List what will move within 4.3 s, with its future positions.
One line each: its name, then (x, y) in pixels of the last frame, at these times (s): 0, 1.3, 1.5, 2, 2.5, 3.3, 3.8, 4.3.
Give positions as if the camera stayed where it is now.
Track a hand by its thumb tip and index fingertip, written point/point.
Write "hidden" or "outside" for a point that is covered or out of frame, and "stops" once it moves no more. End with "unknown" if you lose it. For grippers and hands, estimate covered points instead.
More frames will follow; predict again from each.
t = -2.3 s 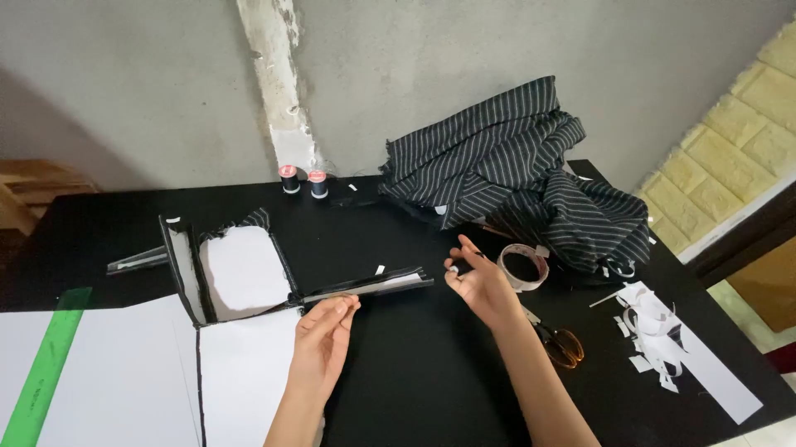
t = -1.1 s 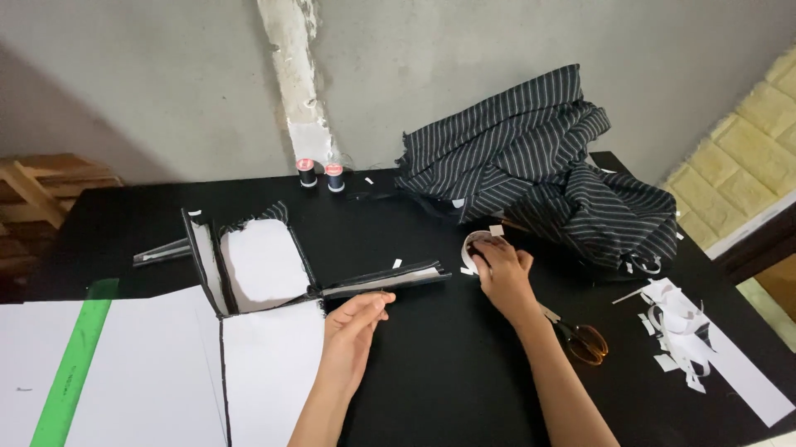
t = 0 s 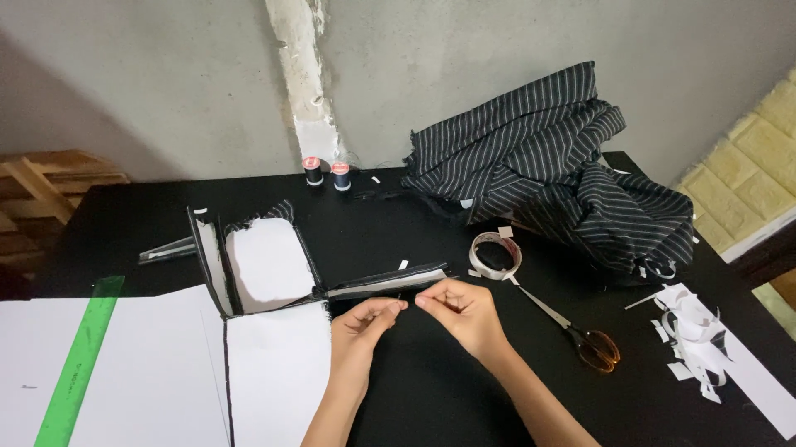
sewing needle: (399, 297) (429, 229) (432, 227) (439, 241) hidden hidden hidden (440, 238)
left hand: (397, 308)/(404, 305) (438, 249)/(440, 236) (440, 251)/(443, 235) (442, 258)/(446, 248) (445, 264)/(449, 256) (447, 266)/(451, 258) (444, 262)/(447, 260) (424, 246)/(435, 240)
right hand: (418, 303)/(417, 303) (457, 243)/(450, 245) (450, 248)/(449, 247) (444, 248)/(450, 243) (446, 249)/(453, 248) (447, 256)/(458, 254) (447, 261)/(458, 260) (485, 225)/(480, 240)

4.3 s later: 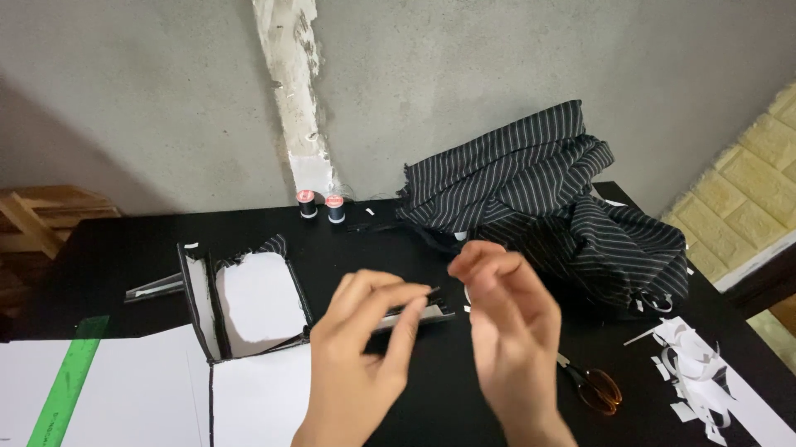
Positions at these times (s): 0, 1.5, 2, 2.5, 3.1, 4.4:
left hand: (416, 299)/(428, 292) (190, 294)/(209, 316) (229, 290)/(231, 312) (232, 282)/(236, 308) (191, 280)/(200, 308) unknown
right hand: (478, 277)/(474, 294) (480, 297)/(461, 280) (502, 265)/(504, 261) (517, 264)/(511, 258) (528, 270)/(523, 271) (594, 373)/(600, 371)

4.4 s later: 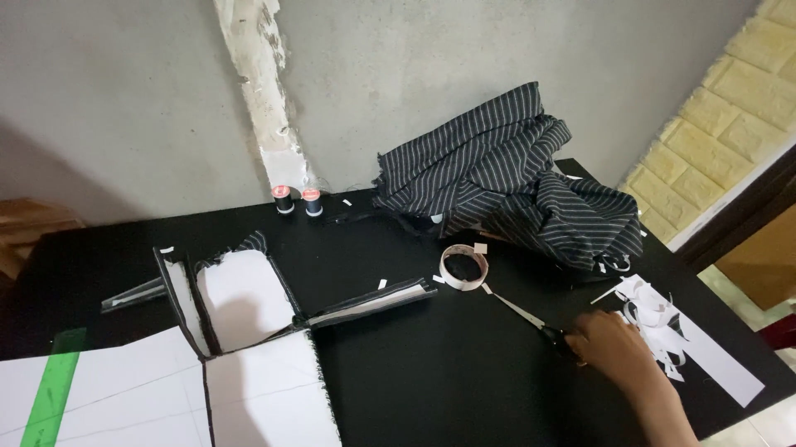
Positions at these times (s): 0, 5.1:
scissors with amber handles: (556, 335) (571, 345)
right hand: (566, 337)/(571, 334) (416, 293)/(408, 286)

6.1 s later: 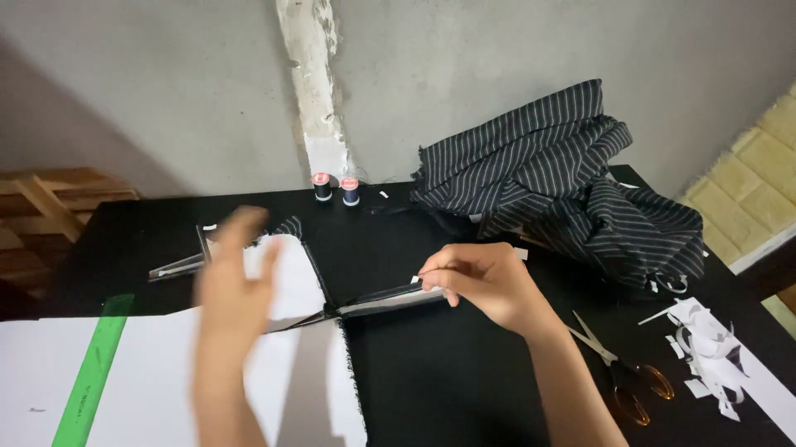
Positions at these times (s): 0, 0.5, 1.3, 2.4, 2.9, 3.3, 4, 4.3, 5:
strand of black thread: hidden hidden (338, 265) (331, 305) (332, 302) (333, 299) (318, 305) (321, 293) (322, 291)
left hand: (281, 249)/(262, 228) (423, 260)/(423, 297) (336, 244)/(322, 282) (308, 242)/(294, 285) (308, 242)/(294, 285) (304, 245)/(290, 291) (280, 247)/(268, 297) (282, 243)/(270, 291) (290, 244)/(277, 288)
right hand: (428, 276)/(421, 284) (449, 283)/(444, 296) (437, 280)/(429, 280) (369, 344)/(374, 346) (372, 358)/(374, 348) (380, 361)/(382, 360) (363, 354)/(373, 360) (378, 343)/(367, 335) (371, 358)/(359, 343)

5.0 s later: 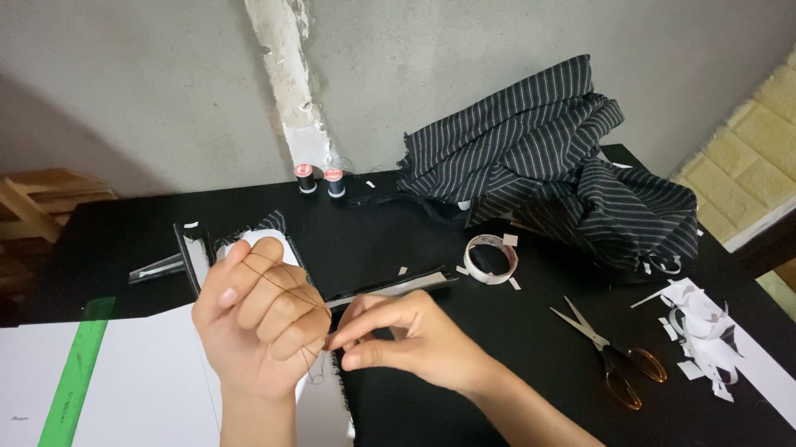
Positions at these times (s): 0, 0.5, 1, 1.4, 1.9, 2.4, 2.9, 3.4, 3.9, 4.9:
strand of black thread: (286, 296) (299, 296) hidden hidden hidden hidden (308, 375) (309, 373) (306, 374) hidden
left hand: (245, 246)/(231, 296) (259, 245)/(245, 294) (269, 228)/(277, 274) (379, 269)/(372, 305) (386, 283)/(379, 331) (366, 246)/(376, 282) (346, 240)/(354, 271) (348, 237)/(361, 261) (323, 226)/(338, 250) (289, 265)/(295, 295)
right hand: (343, 362)/(331, 347) (335, 368)/(338, 360) (449, 273)/(442, 281) (515, 208)/(508, 215) (445, 215)/(447, 229) (419, 233)/(436, 253) (418, 253)/(431, 255) (422, 247)/(443, 274) (433, 243)/(430, 234) (601, 191)/(580, 212)

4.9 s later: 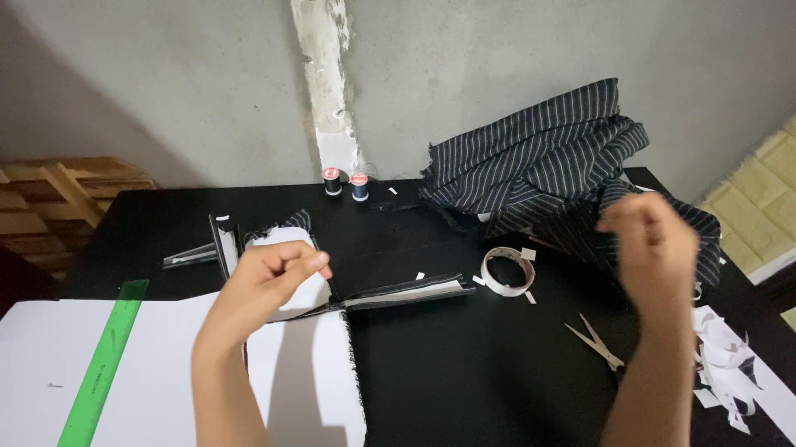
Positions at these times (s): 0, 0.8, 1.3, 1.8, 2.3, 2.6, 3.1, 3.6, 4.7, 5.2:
sewing needle: hidden hidden (345, 296) (420, 300) (421, 287) (416, 291) (451, 257) (444, 267) hidden hidden
left hand: (325, 255)/(327, 285) (284, 282)/(305, 292) (334, 293)/(336, 306) (408, 291)/(407, 308) (409, 303)/(402, 305) (392, 303)/(392, 304) (391, 256)/(371, 290) (426, 264)/(424, 275) (427, 276)/(438, 281) (258, 271)/(216, 282)
right hand: (627, 207)/(605, 226) (767, 261)/(767, 267) (791, 255)/(768, 253) (528, 251)/(520, 243) (431, 292)/(437, 303) (432, 285)/(438, 301) (471, 262)/(473, 270) (460, 274)/(462, 270) (435, 269)/(438, 278) (558, 216)/(554, 211)

